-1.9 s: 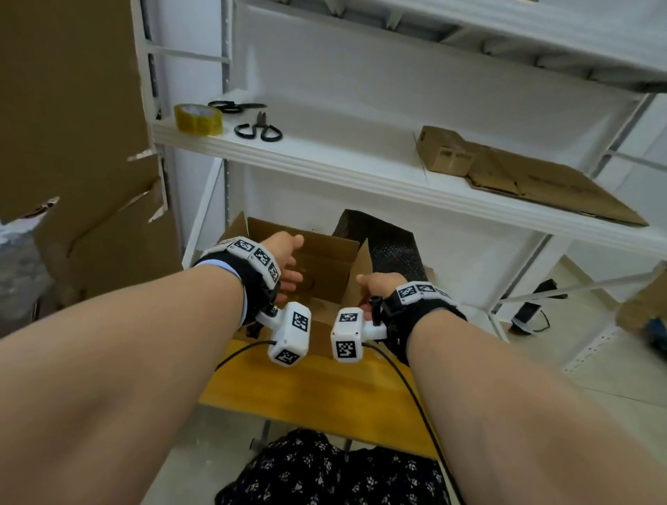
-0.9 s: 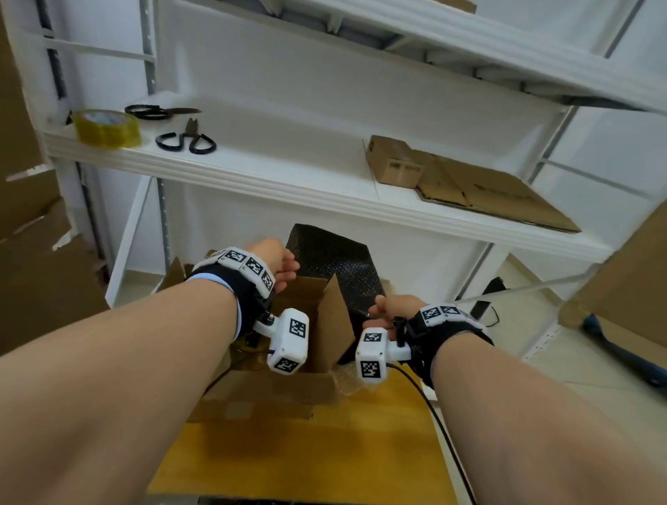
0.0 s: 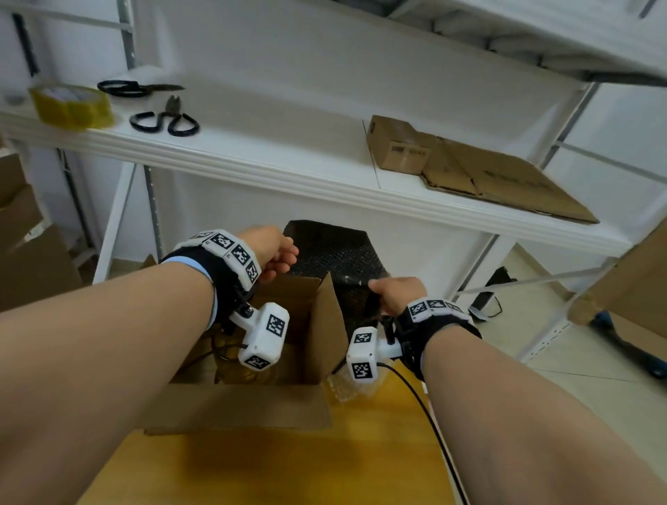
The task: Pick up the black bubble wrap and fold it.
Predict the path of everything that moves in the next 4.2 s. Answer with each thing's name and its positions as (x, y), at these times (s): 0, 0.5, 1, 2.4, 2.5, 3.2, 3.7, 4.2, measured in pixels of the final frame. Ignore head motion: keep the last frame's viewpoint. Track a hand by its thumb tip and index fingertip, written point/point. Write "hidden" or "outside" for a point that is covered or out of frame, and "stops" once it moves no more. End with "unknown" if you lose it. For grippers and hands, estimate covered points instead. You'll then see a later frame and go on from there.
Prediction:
black bubble wrap sheet: (340, 260) (344, 223) (342, 204) (359, 222) (353, 222) (311, 180) (296, 162) (285, 195)
left hand: (289, 247)/(298, 256) (299, 225)/(281, 184) (298, 190)/(290, 179) (286, 195)/(298, 183) (286, 175)/(302, 118) (284, 63)/(281, 44) (290, 4)/(269, 29) (295, 102)/(294, 59)
right hand: (369, 283)/(374, 286) (396, 183)/(402, 176) (417, 109)/(422, 103) (432, 149)/(391, 132) (414, 156)/(377, 144) (443, 103)/(425, 59) (417, 89)/(418, 87) (335, 106)/outside

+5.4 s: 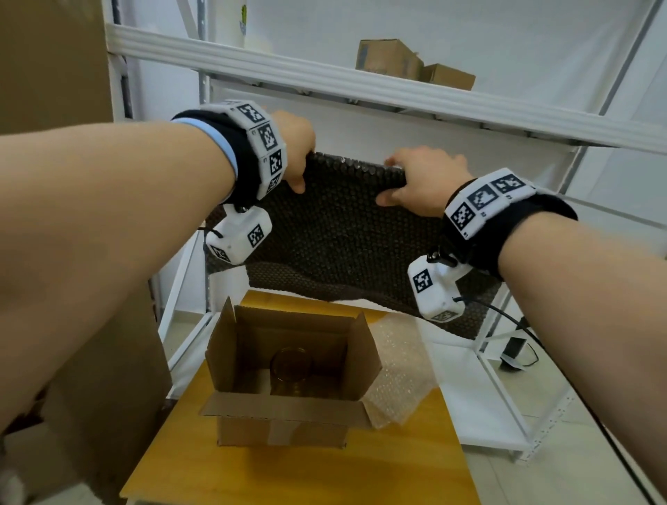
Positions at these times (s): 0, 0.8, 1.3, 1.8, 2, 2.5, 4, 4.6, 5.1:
black bubble wrap sheet: (344, 234) (383, 272) (411, 280) (413, 248) (424, 261) (404, 264) (347, 266) (329, 236) (312, 231)
left hand: (306, 187)/(285, 163) (359, 183)/(364, 156) (316, 218)/(324, 196) (322, 209)/(314, 207) (317, 190)/(314, 180) (315, 212)/(307, 189) (311, 186)/(313, 183) (272, 187)/(273, 182) (280, 196)/(274, 163)
right hand: (378, 197)/(394, 169) (369, 164)/(378, 180) (415, 179)/(421, 167) (448, 138)/(448, 133) (471, 137)/(472, 139) (424, 152)/(433, 147) (351, 216)/(354, 178) (334, 226)/(370, 212) (328, 234)/(345, 221)

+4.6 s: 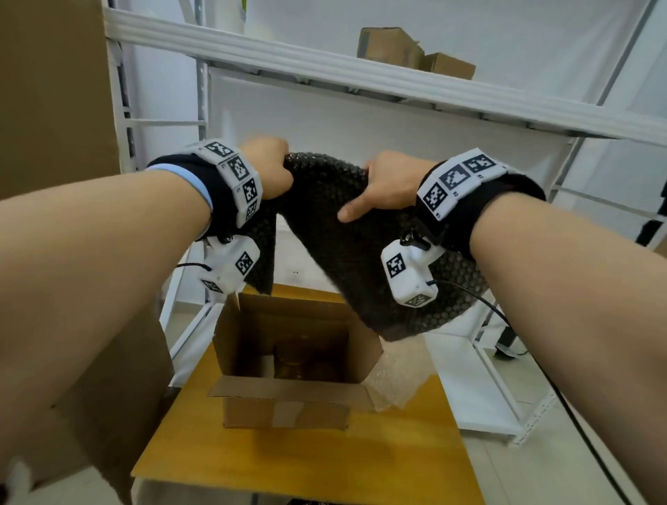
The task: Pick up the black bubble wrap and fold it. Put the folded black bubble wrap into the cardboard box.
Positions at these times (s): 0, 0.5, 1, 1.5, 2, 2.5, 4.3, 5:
black bubble wrap sheet: (333, 224) (317, 218) (306, 239) (290, 302) (284, 318) (279, 332) (284, 322) (296, 331)
left hand: (277, 174)/(277, 169) (285, 183)/(279, 150) (280, 211)/(278, 204) (260, 272)/(266, 263) (256, 318)/(257, 301) (252, 325)/(260, 311) (250, 337)/(249, 336) (287, 330)/(283, 322)
right hand: (339, 214)/(374, 200) (333, 222)/(349, 209) (314, 227)/(321, 211) (304, 289)/(306, 275) (305, 310)/(301, 289) (297, 316)/(293, 302) (316, 296)/(308, 289) (318, 302)/(314, 297)

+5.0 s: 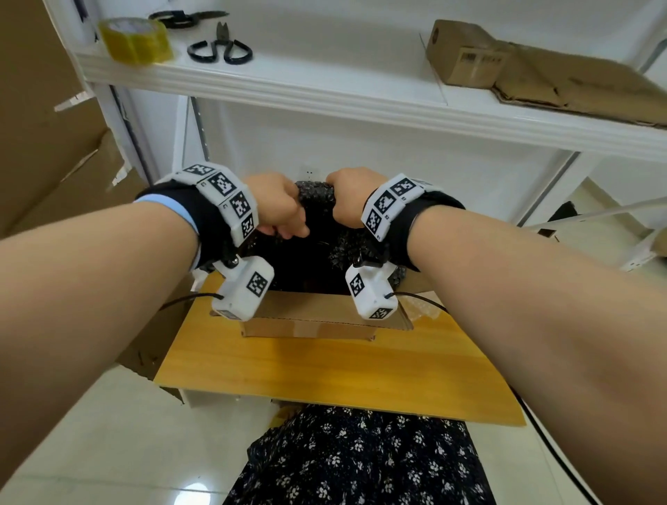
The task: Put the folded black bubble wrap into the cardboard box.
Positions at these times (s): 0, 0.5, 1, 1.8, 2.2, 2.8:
black bubble wrap sheet: (315, 237) (317, 245) (318, 254) (327, 244) (321, 245) (317, 251)
left hand: (303, 237)/(297, 226) (309, 245)/(295, 217) (291, 258)/(300, 222) (294, 247)/(291, 228) (289, 243)/(284, 235) (284, 246)/(277, 235)
right hand: (341, 201)/(334, 195) (338, 207)/(333, 205) (334, 227)/(330, 216) (357, 229)/(370, 221) (349, 223)/(354, 221) (356, 249)/(354, 235)

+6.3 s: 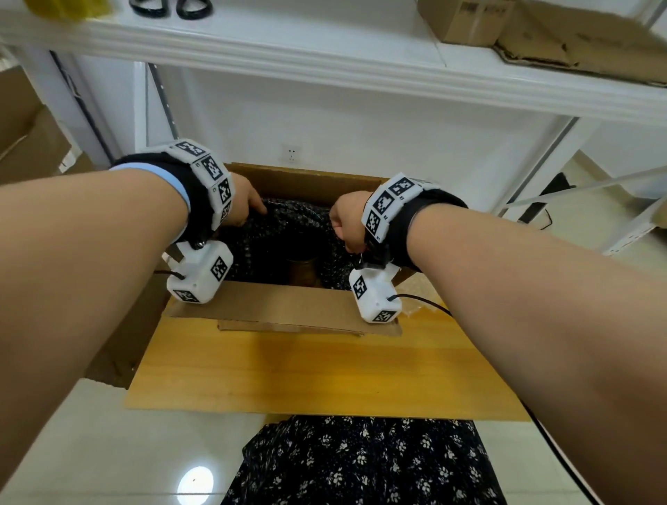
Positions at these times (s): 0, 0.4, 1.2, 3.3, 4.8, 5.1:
black bubble wrap sheet: (297, 237) (296, 238) (302, 236) (305, 231) (370, 273) (370, 273)
left hand: (237, 216)/(262, 213) (254, 242)/(263, 208) (255, 250)/(280, 224) (251, 215)/(255, 212) (358, 234)/(371, 234) (348, 225)/(361, 227)

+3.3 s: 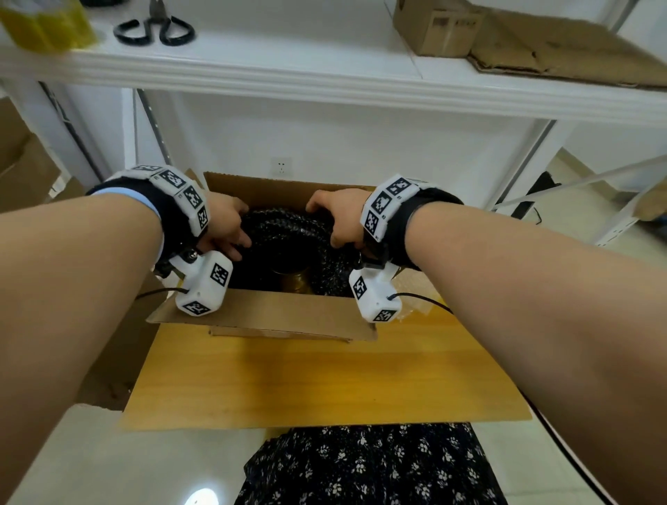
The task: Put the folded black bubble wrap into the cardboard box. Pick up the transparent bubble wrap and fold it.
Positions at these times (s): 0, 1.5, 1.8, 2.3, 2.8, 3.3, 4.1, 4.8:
black bubble wrap sheet: (290, 245) (349, 283) stops
transparent bubble wrap sheet: (416, 289) (416, 289) (416, 289) (416, 289) (428, 243) (460, 188) (333, 167) (234, 114)
left hand: (240, 231)/(244, 228) (344, 245)/(357, 244) (333, 237)/(347, 237) (334, 235)/(350, 241) (328, 238)/(343, 246) (335, 207)/(350, 214) outside (223, 40)/outside
right hand: (338, 240)/(310, 206) (416, 307)/(424, 312) (428, 251)/(428, 252) (410, 289)/(407, 287) (422, 273)/(426, 278) (514, 149)/(495, 134) (342, 46)/(368, 38) (324, 130)/(328, 80)

